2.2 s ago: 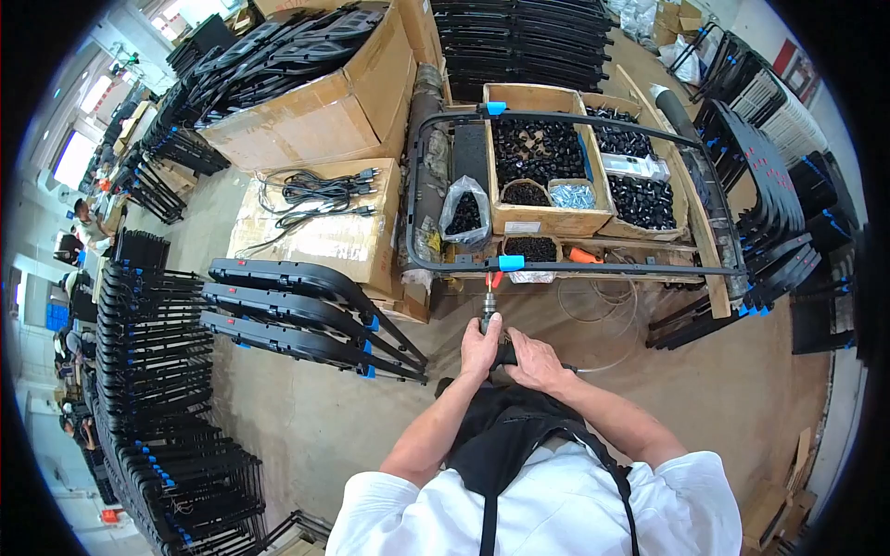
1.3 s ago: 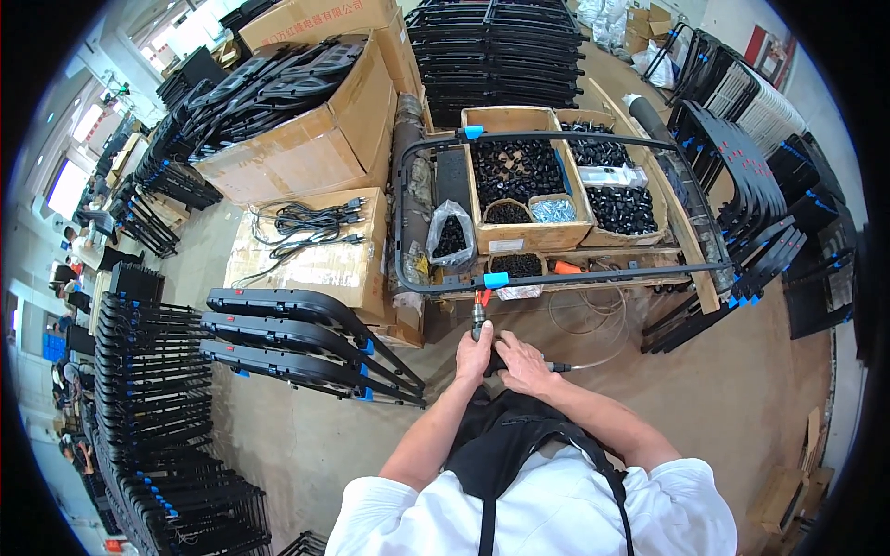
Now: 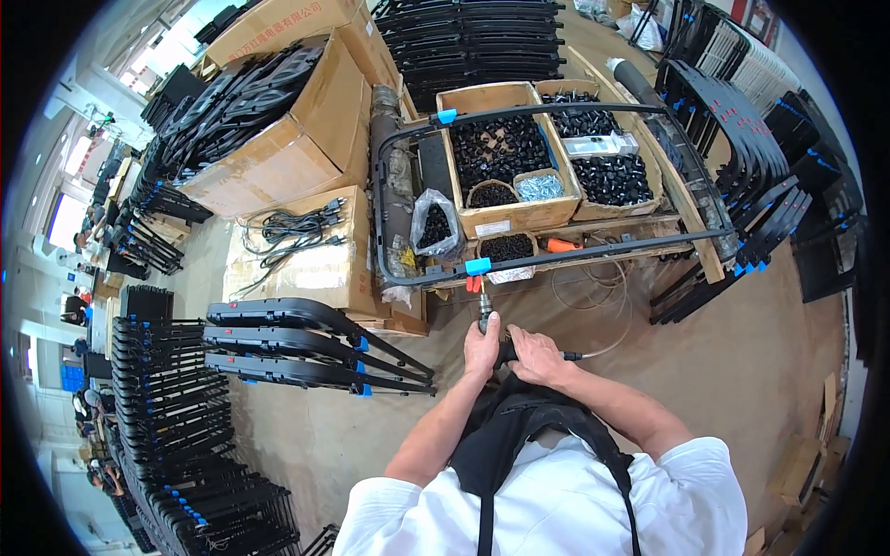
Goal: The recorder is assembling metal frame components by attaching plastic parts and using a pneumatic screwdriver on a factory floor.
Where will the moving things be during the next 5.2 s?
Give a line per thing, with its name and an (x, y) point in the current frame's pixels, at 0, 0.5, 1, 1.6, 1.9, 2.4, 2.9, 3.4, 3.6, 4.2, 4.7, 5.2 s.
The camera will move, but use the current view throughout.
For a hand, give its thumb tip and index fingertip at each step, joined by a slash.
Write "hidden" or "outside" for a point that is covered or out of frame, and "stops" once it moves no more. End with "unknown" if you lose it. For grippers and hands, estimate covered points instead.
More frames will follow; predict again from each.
pneumatic drill with air hose: (488, 328) (487, 321) (487, 321) (494, 335) (612, 296) (652, 236) hidden hidden hidden (653, 244) stops
black threaded knob: hidden hidden hidden hidden hidden (610, 204) (623, 140) (649, 107) (652, 109) stops
black threaded knob: hidden hidden hidden hidden hidden hidden hidden (635, 200) (661, 207) (715, 233) (728, 247) (727, 243)
left hand: (494, 313)/(493, 330) (496, 308)/(491, 323) (497, 310)/(495, 325) (502, 331)/(502, 344) (591, 284)/(588, 283) (616, 209)/(607, 206) (627, 139)/(625, 145) (656, 106)/(651, 106) (656, 108)/(652, 106) (660, 115)/(662, 113) stops
right hand: (513, 365)/(514, 329) (513, 360)/(516, 316) (516, 357)/(510, 340) (523, 375)/(517, 352) (604, 342)/(612, 313) (649, 271)/(653, 250) (624, 202)/(625, 205) (638, 204)/(634, 200) (664, 209)/(658, 203) (714, 235)/(714, 227) (727, 251)/(729, 242) (722, 240)/(728, 241)

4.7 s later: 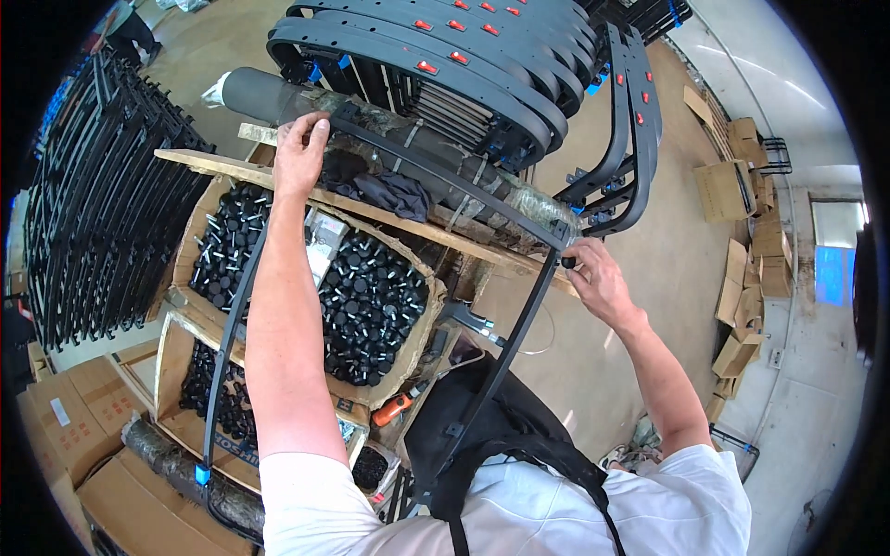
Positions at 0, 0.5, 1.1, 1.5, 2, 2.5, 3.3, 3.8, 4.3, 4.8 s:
black threaded knob: (569, 261) (562, 247) (566, 257) (563, 246) (562, 256) (567, 254) (552, 254) (553, 256) (564, 257) hidden
left hand: (315, 128)/(322, 117) (322, 128)/(320, 114) (325, 126)/(324, 114) (321, 125)/(320, 112) (313, 123)/(313, 111) (321, 122)/(316, 107) (177, 171)/(161, 184) (238, 148)/(218, 160) (316, 122)/(307, 125) (226, 203)/(227, 196)
right hand: (573, 272)/(568, 256) (555, 256)/(561, 240) (565, 269)/(576, 253) (555, 253)/(567, 237) (568, 277)/(577, 249) (591, 274)/(593, 264) (551, 254)/(573, 256) (551, 259)/(573, 260) (565, 255)/(585, 257) (524, 248)/(539, 239)

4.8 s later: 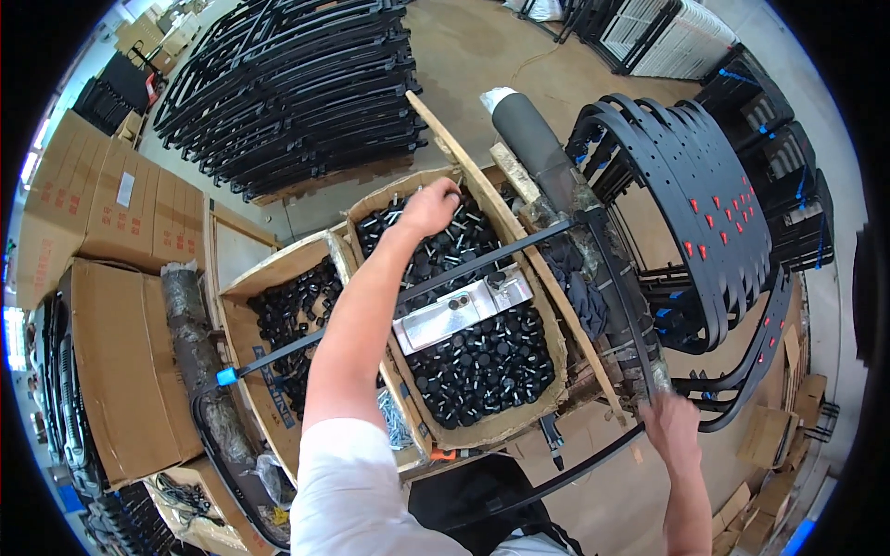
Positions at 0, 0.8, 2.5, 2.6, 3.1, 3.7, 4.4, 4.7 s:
black threaded knob: (453, 195) (410, 472) (462, 530) (464, 531) (477, 532) stops
black threaded knob: hidden (416, 221) (356, 268) (354, 270) (366, 288) (359, 278) (366, 266) (380, 270)
left hand: (452, 198)/(454, 192) (425, 478)/(424, 460) (471, 529)/(466, 515) (472, 528)/(467, 515) (483, 526)/(491, 515) (496, 523)/(499, 513) (496, 524)/(493, 502) (486, 520)/(494, 504)
right hand: (645, 408)/(657, 408) (422, 232)/(428, 213) (346, 270)/(364, 258) (346, 269)/(362, 259) (362, 298)/(382, 274) (352, 279)/(382, 263) (376, 262)/(381, 250) (389, 269)/(393, 260)

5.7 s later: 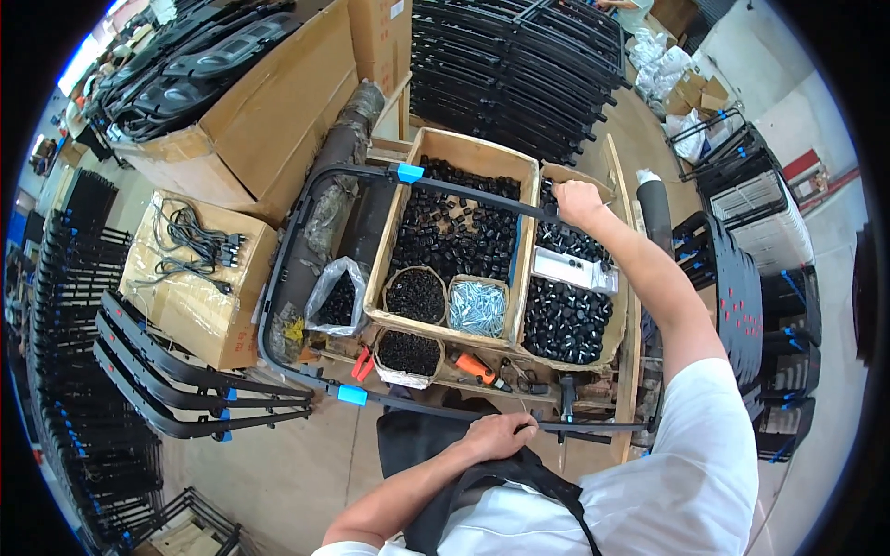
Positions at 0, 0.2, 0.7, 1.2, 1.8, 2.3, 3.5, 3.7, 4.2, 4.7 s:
black power cord: (175, 268) (175, 268) (175, 268) (158, 285) (137, 260) (321, 350) (382, 369) (385, 370) (375, 395) (377, 447)
left hand: (530, 430)/(533, 423) (529, 431)/(528, 416) (529, 430)/(538, 414) (183, 275)/(185, 288) (127, 248)/(140, 249) (334, 387)/(350, 379) (388, 392)/(390, 371) (388, 391)/(390, 371) (381, 397)/(383, 411) (369, 467)/(361, 480)
right hand: (567, 212)/(568, 211) (560, 206)/(562, 204) (541, 205)/(550, 197) (516, 425)/(522, 415) (537, 436)/(550, 425) (546, 432)/(548, 429) (540, 432)/(548, 423) (524, 423)/(538, 410) (452, 315)/(437, 319) (541, 294)/(531, 289)

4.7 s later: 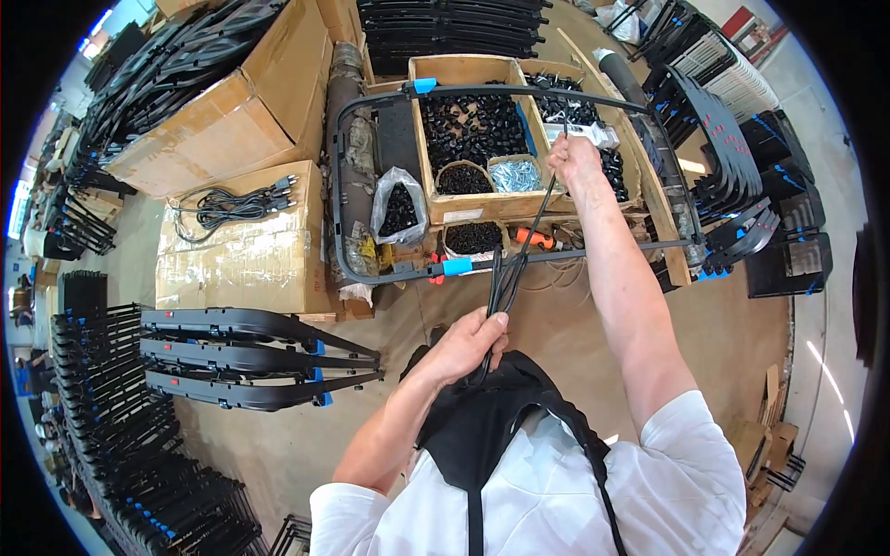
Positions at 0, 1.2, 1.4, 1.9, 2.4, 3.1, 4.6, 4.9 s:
black power cord: (498, 303) (506, 345) (486, 338) (453, 328) (418, 356) (410, 329) (396, 303) (396, 319)
left hand: (504, 314)/(499, 338) (439, 313)/(431, 308) (419, 310)/(416, 311) (392, 322)/(397, 318) (415, 345)/(417, 344) (396, 309)/(400, 310) (391, 299)/(402, 305) (401, 349)/(405, 343)
right hand: (569, 138)/(560, 135) (509, 330)/(515, 327) (490, 327)/(498, 327) (467, 319)/(466, 328) (423, 355)/(429, 372) (413, 322)/(414, 341) (400, 308)/(396, 327) (398, 297)/(388, 314)

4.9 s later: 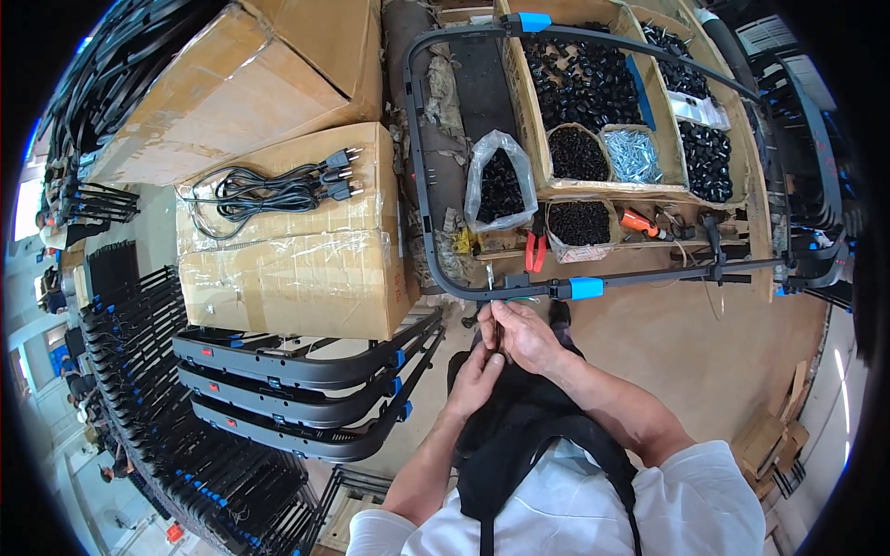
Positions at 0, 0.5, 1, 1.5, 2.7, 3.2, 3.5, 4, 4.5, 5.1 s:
black power cord: (496, 331) (500, 319) (490, 321) (479, 294) (499, 267) (500, 266) (499, 266) (497, 265) (502, 276) (499, 272)
small black plastic clip: hidden hidden hidden hidden hidden hidden (496, 170) (539, 169) (519, 300) (505, 304)
left hand: (491, 351)/(494, 340) (502, 340)/(510, 339) (493, 346)/(499, 337) (482, 306)/(492, 304) (501, 301)/(499, 287) (509, 302)/(513, 301) (508, 301)/(514, 299) (506, 300)/(512, 301) (500, 297)/(501, 297) (501, 299)/(507, 306)
right hand: (498, 302)/(484, 321) (517, 254)/(541, 255) (476, 233)/(483, 247) (464, 217)/(463, 232) (518, 180)/(518, 182) (509, 189)/(512, 189) (505, 177)/(504, 172) (545, 182)/(546, 176) (525, 301)/(520, 299) (516, 307)/(512, 299)

